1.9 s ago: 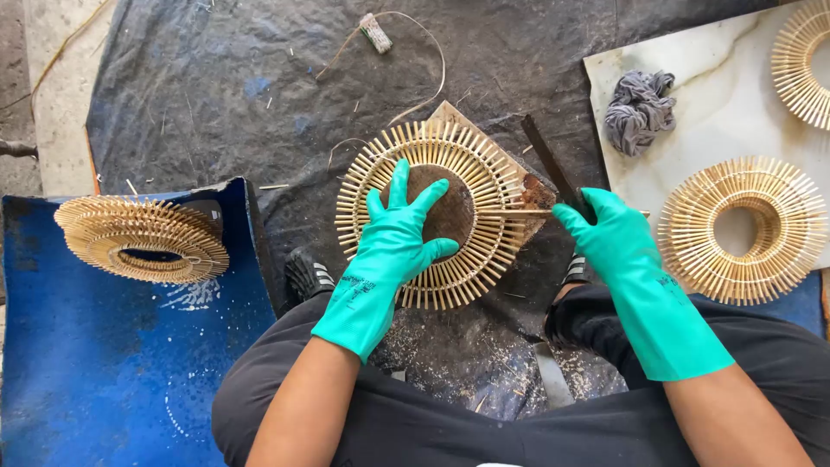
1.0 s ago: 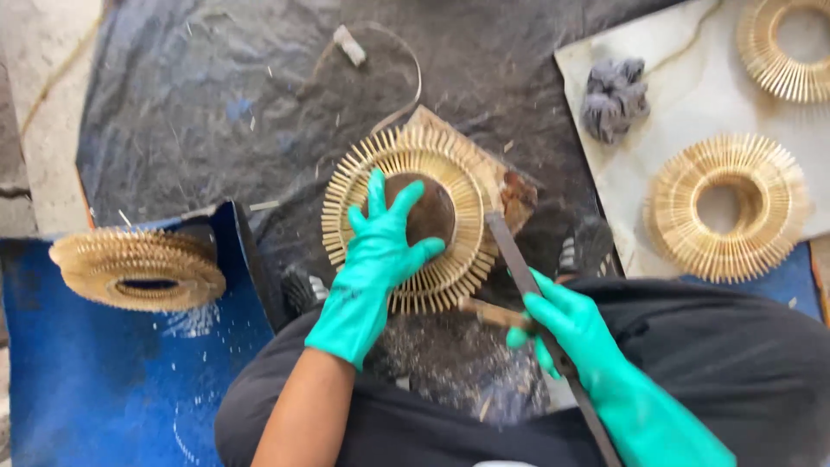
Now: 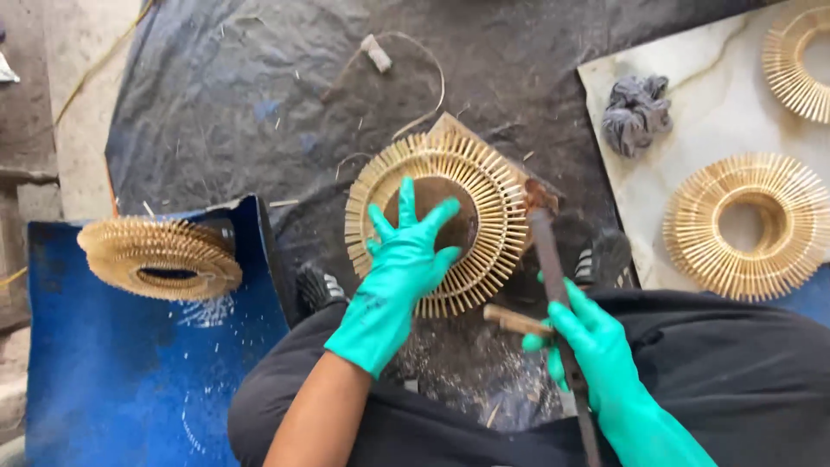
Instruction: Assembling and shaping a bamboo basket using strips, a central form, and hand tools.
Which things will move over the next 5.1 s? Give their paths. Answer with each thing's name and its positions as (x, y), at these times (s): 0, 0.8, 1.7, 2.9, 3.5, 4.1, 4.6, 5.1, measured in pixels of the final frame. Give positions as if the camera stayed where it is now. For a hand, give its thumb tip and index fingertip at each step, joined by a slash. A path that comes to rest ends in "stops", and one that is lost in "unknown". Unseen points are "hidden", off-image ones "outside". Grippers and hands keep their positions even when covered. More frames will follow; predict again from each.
spoked bamboo basket ring: (437, 222) (433, 226) (435, 242) (452, 230) (435, 233) (433, 237) (434, 239) (429, 246)
long dark metal file: (565, 335) (619, 208) (545, 251) hidden hidden hidden hidden hidden
flat bamboo stick: (532, 326) (575, 212) hidden (530, 179) stops
left hand: (457, 261)/(453, 207) (456, 259)/(430, 193) (459, 243)/(436, 194) (433, 166)/(432, 165) (349, 253)/(338, 240) (394, 191)/(382, 195) (401, 182)/(380, 181) (400, 191)/(380, 191)
right hand: (552, 303)/(547, 278) (583, 209)/(631, 150) (524, 221)/(553, 192) (450, 174)/(471, 178) (460, 144)/(479, 153) (427, 179)/(449, 178) (440, 171)/(456, 174) (421, 191)/(433, 188)

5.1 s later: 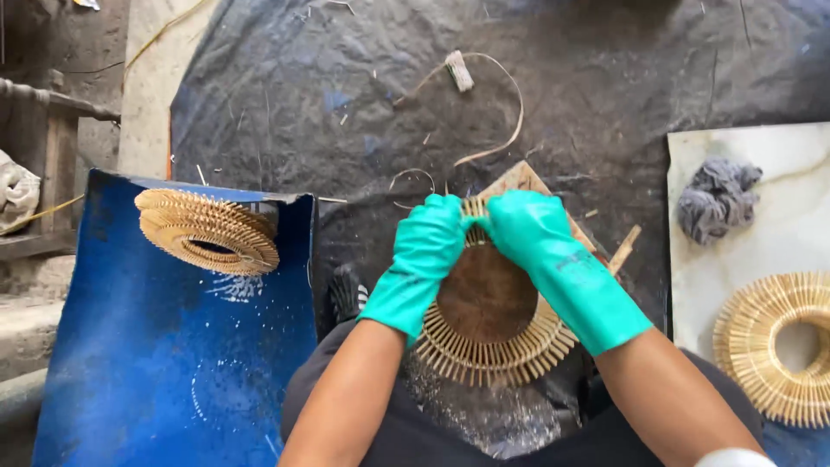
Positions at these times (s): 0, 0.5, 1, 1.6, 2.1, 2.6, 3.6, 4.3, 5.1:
spoked bamboo basket ring: (490, 288) (488, 275) (492, 302) (497, 298) (515, 283) (502, 296) (504, 288) stops
left hand: (471, 220)/(450, 214) (477, 202)/(457, 191) (462, 239)/(449, 209) (484, 284)/(477, 220) (409, 217)/(414, 211) (487, 291)/(447, 234) (431, 233)/(430, 220) (497, 289)/(482, 209) (449, 232)/(434, 202)
right hand: (491, 225)/(503, 225) (486, 210)/(511, 212) (553, 211)/(574, 215) (505, 223)/(532, 225) (629, 175)/(644, 188) (488, 230)/(519, 226) (669, 156)/(672, 170) (531, 228)/(554, 233) (663, 165)/(661, 191)

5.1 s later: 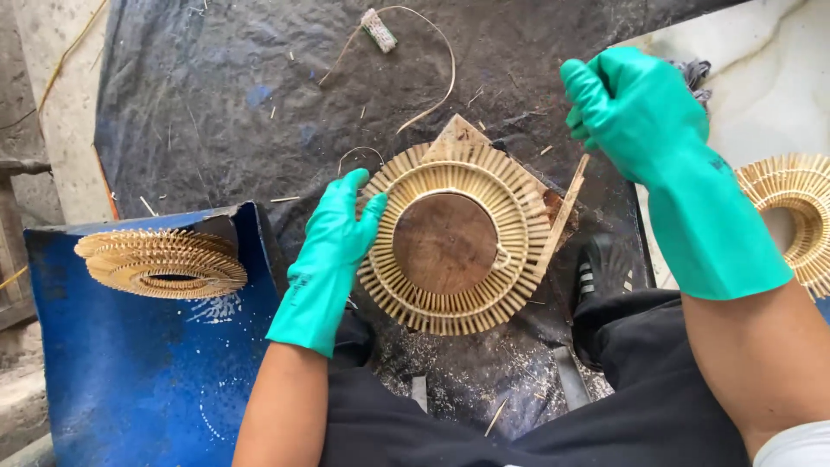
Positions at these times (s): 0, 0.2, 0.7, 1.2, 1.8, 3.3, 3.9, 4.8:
spoked bamboo basket ring: (451, 239) (446, 234) (435, 238) (446, 243) (433, 239) (439, 250) (440, 249) (451, 250)
left hand: (381, 198)/(361, 171) (366, 205)/(352, 183) (423, 228)/(376, 174) (438, 245)/(394, 174) (414, 250)/(368, 182) (396, 212)/(388, 188) (366, 215)/(357, 215) (378, 215)/(360, 221)
right hand: (564, 73)/(573, 102) (579, 56)/(584, 89) (479, 139)/(501, 136) (462, 159)/(491, 152) (520, 94)/(539, 121) (466, 152)/(491, 144) (520, 126)/(550, 124) (535, 117)/(562, 117)

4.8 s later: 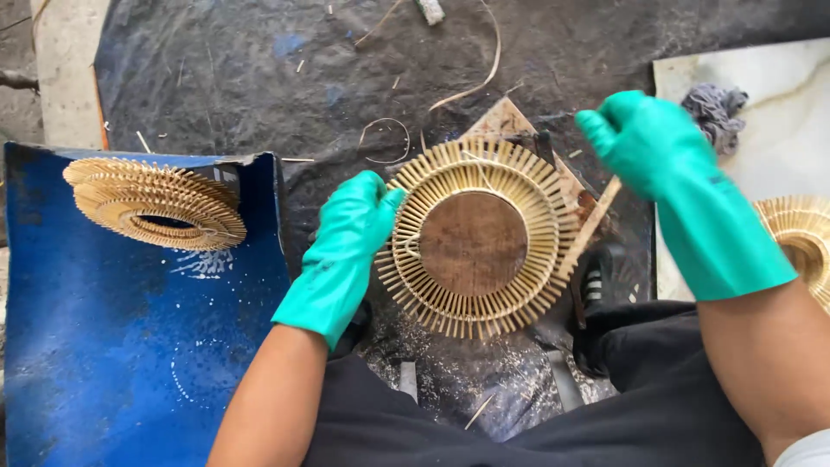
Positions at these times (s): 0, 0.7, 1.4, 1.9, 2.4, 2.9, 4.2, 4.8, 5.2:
spoked bamboo basket ring: (475, 239) (489, 232) (508, 253) (496, 310) (496, 310) (496, 310) (477, 235) (473, 240) (475, 244)
long dark metal file: (567, 231) (574, 241) (599, 234) (581, 244) outside (712, 242) (632, 219) (668, 309) (576, 383)
flat bamboo stick: (590, 226) (590, 226) (657, 220) (600, 377) (533, 393) (633, 420) (658, 301) (682, 459) outside
left hand: (400, 195)/(380, 199) (448, 236)/(406, 176) (465, 240)/(433, 200) (540, 205)/(544, 203) (476, 227)/(483, 213) (529, 246)/(541, 246) (487, 257)/(454, 177) (496, 256)/(455, 174) (497, 260)/(459, 176)
right hand: (579, 119)/(602, 125) (562, 216)/(592, 227) (599, 225)/(596, 236) (613, 267)/(631, 233) (755, 304)/(742, 216) (624, 269)/(610, 246) (613, 242)/(622, 241) (651, 326)/(639, 290) (578, 373)/(567, 334)

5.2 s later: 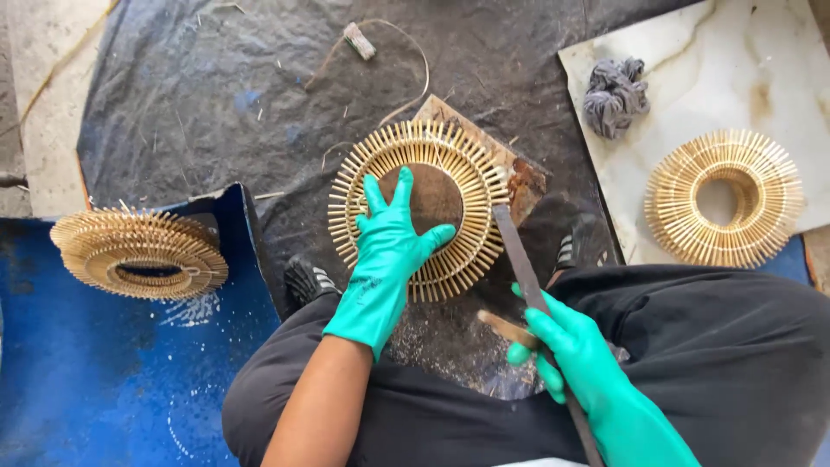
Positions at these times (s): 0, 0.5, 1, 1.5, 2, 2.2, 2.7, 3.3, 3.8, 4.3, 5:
spoked bamboo basket ring: (419, 210) (418, 213) (417, 207) (420, 204) (416, 191) (416, 192) (421, 187) (423, 192) (427, 186) stops
long dark metal file: (545, 331) (559, 330) (581, 185) (564, 179) (554, 173) (553, 176) (559, 166) (565, 172) (562, 172) (673, 227) (656, 239)
flat bamboo stick: (519, 333) (536, 332) (556, 208) (551, 205) (545, 194) (543, 197) (548, 187) (555, 193) (552, 193) (526, 204) (498, 234)
left hand: (451, 235)/(404, 170) (453, 240)/(407, 173) (452, 242)/(411, 175) (444, 249)/(418, 180) (441, 241)/(417, 177) (441, 243)/(418, 177) (445, 234)/(419, 172) (434, 244)/(428, 184) (451, 235)/(418, 168) (449, 233)/(427, 173) (448, 234)/(434, 172)
right hand: (535, 309)/(525, 285) (540, 301)/(526, 283) (548, 202)/(571, 203) (542, 198)/(560, 199) (530, 186)/(552, 184) (530, 191)/(553, 189) (535, 180)/(554, 179) (542, 186)/(559, 186) (538, 186)/(558, 189) (563, 208)/(559, 187) (530, 228)/(525, 213)

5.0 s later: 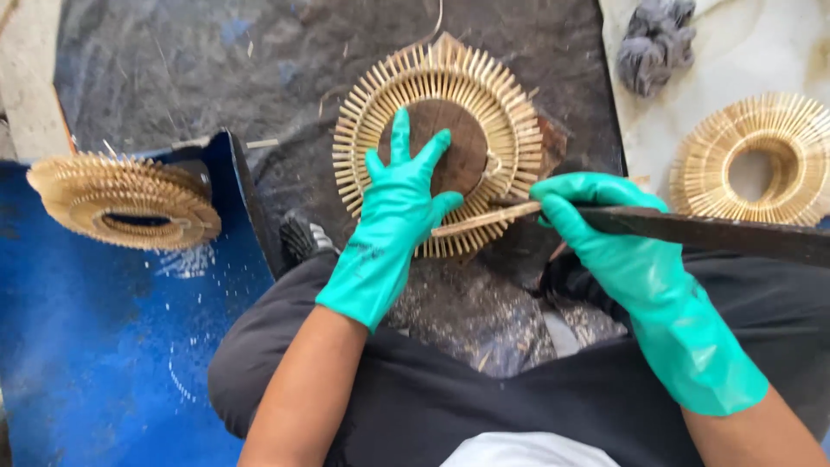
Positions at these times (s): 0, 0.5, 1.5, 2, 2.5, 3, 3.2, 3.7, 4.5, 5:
spoked bamboo basket ring: (437, 150) (438, 161) (438, 168) (437, 163) (437, 161) (436, 161) (438, 168) (440, 170) (437, 171) (434, 173)
long dark metal file: (694, 230) (628, 140) (631, 129) (616, 116) (553, 323) (561, 317) (675, 180) (614, 128) (602, 124) (608, 121)
flat bamboo stick: (512, 213) (578, 167) (582, 163) (583, 164) (514, 291) (520, 293) (580, 222) (582, 168) (579, 161) (588, 152)
right hand: (549, 208)/(544, 190) (577, 162)/(597, 167) (577, 157)/(593, 160) (568, 159)/(596, 157) (544, 285)/(539, 249) (552, 282)/(547, 248) (611, 218)/(640, 183) (566, 169)/(601, 153) (563, 157)/(588, 146) (567, 153)/(590, 145)

